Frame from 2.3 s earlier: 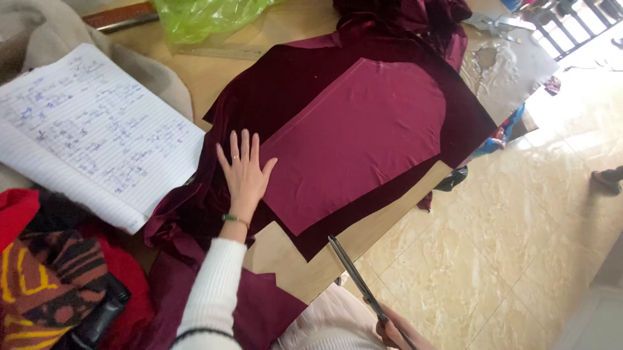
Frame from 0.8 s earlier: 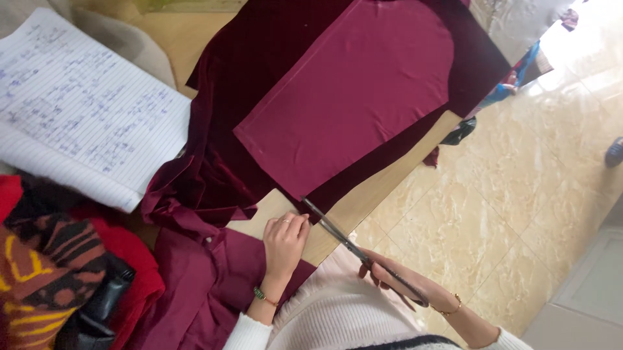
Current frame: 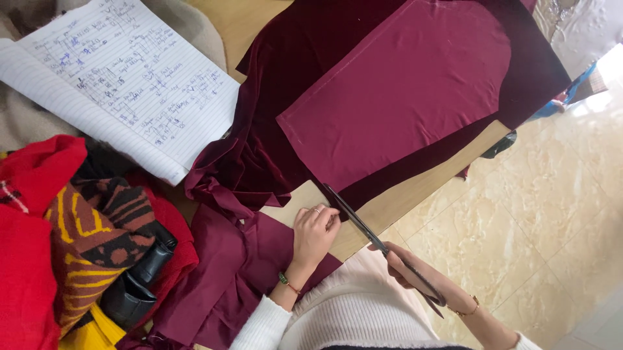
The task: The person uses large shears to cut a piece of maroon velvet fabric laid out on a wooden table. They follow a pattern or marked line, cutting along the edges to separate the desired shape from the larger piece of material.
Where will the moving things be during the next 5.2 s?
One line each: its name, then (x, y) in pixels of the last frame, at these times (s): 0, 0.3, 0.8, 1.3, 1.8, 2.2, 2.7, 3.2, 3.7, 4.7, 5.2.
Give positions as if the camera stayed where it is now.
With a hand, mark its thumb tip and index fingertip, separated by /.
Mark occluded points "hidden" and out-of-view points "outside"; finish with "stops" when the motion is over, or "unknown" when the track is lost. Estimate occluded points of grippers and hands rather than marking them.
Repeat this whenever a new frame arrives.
large metal tailor's shears: (384, 250) (374, 238) (366, 228) (357, 215) (345, 203) (339, 197) (334, 193) (323, 181) (321, 175) (521, 202) (536, 193)
left hand: (334, 214)/(336, 215) (334, 215)/(335, 214) (334, 218)/(334, 219) (333, 222)/(332, 220) (332, 222)/(331, 221) (293, 185)/(284, 174) (295, 184)/(285, 175) (293, 185)/(286, 176) (293, 185)/(286, 176) (449, 140)/(450, 107) (497, 58)/(488, 29)
right hand: (388, 253)/(367, 255) (379, 239)/(359, 245) (367, 230)/(364, 248) (357, 215)/(354, 235) (346, 200)/(344, 223) (341, 190)/(343, 213) (334, 189)/(334, 209) (322, 172)/(321, 194) (317, 171)/(324, 191) (547, 207)/(502, 194) (562, 197)/(514, 191)

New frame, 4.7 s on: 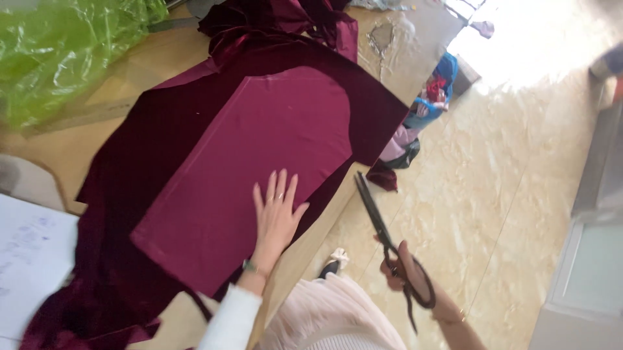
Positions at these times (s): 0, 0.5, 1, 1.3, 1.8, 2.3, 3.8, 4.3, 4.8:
large metal tailor's shears: (386, 243) (403, 226) (405, 224) (401, 221) (386, 218) (375, 210) (360, 183) (348, 170) (345, 157)
left hand: (307, 204)/(295, 175) (335, 111)/(318, 90) (295, 92)/(269, 75) (302, 89)/(284, 70) (345, 103)/(337, 80) (344, 181)/(343, 167) (342, 158)/(344, 157) (335, 157)/(337, 157) (334, 157)/(334, 156)
right hand: (403, 245)/(373, 238) (420, 226)/(389, 227) (419, 235)/(401, 225) (418, 224)/(388, 224) (402, 221)/(375, 223) (388, 207)/(360, 213) (362, 184)/(349, 200) (349, 168)/(335, 186) (344, 155)/(339, 173)

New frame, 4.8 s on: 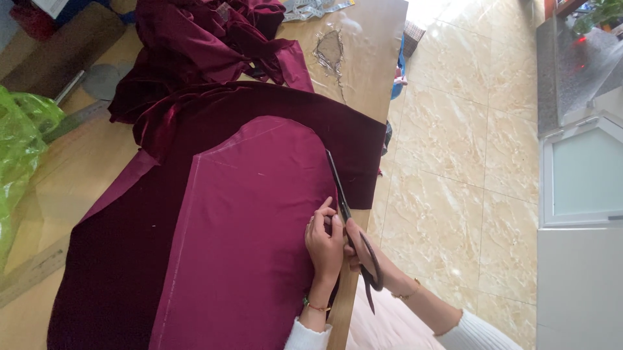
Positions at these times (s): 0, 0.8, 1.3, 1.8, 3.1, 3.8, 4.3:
large metal tailor's shears: (349, 218) (348, 195) (353, 183) (358, 166) (351, 133) (347, 128) (339, 118)
left hand: (335, 219)/(335, 217) (337, 215)/(335, 215) (338, 215)/(337, 216) (338, 215)/(338, 214) (277, 138)/(248, 122) (279, 130)/(247, 119) (334, 143)/(298, 132)
right hand: (347, 218)/(347, 238) (347, 193)/(344, 213) (349, 179)/(353, 200) (360, 167)/(361, 187) (352, 136)/(362, 153) (344, 127)/(353, 143) (336, 118)/(344, 127)

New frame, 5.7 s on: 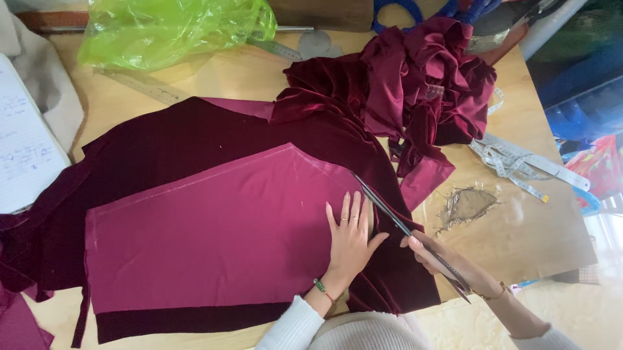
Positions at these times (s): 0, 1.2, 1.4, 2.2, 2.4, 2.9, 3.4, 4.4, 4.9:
large metal tailor's shears: (409, 234) (425, 273) (423, 279) (445, 195) (432, 222) (442, 236) (436, 231) stops
left hand: (389, 233)/(367, 199) (308, 319)/(315, 312) (300, 321)/(308, 315) (301, 298)/(307, 291) (285, 220)/(286, 213) (291, 149)/(287, 141) (287, 151)/(286, 148) (285, 231)/(288, 233) (285, 227)/(288, 225)
right hand: (412, 240)/(399, 251) (414, 287)/(431, 284) (417, 292)/(427, 290) (440, 213)/(447, 207) (424, 237)/(437, 231) (431, 253)/(443, 244) stops

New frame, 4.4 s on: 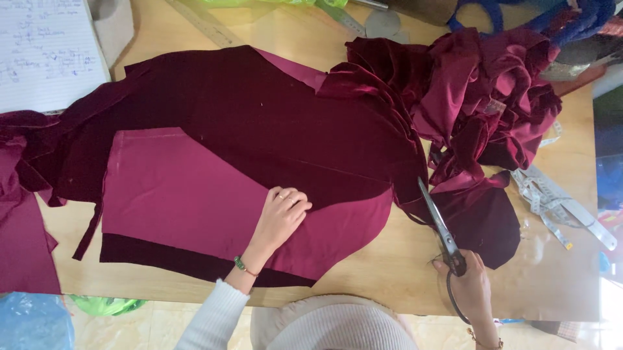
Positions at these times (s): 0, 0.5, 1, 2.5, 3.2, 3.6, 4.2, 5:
large metal tailor's shears: (450, 245) (449, 246) (449, 250) (420, 280) (418, 239) (421, 231) (432, 213) (430, 190)
left hand: (304, 206)/(307, 209) (305, 203)/(309, 201) (318, 133)/(323, 134) (386, 236)/(378, 217) (380, 218)/(379, 217) stops
right hand: (437, 264)/(450, 262) (437, 265)/(451, 262) (435, 265)/(450, 262) (428, 287)/(404, 275) (423, 244)/(403, 240) (426, 237)/(408, 238) (434, 220)/(421, 223) (425, 195)/(421, 204)

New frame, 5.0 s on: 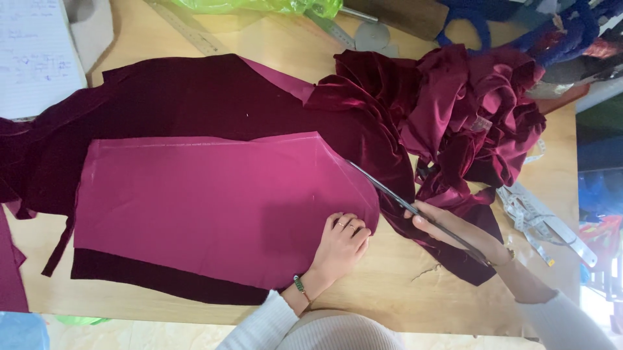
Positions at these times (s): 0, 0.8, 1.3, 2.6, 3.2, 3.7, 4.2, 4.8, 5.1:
large metal tailor's shears: (414, 211) (394, 197) (390, 198) (369, 187) (409, 202) (429, 206) (433, 211) stops
maroon sleeve-shaped fabric piece: (230, 208) (230, 208) (230, 208) (230, 208) (228, 209) (228, 214) (224, 216) (207, 213) (202, 206)
left hand: (368, 235)/(367, 236) (319, 176)/(307, 151) (300, 151)/(293, 132) (313, 149)/(310, 134) (303, 142)/(304, 133) (237, 141)/(230, 140) (239, 148)/(233, 143) (244, 148)/(239, 141) (259, 171)/(262, 140)
right hand: (408, 216)/(405, 224) (387, 198)/(383, 209) (384, 202)/(387, 211) (362, 188)/(366, 203) (394, 219)/(409, 209) (427, 235)/(442, 214) (305, 145)/(304, 130) (304, 141)/(304, 134) (299, 128)/(297, 119)

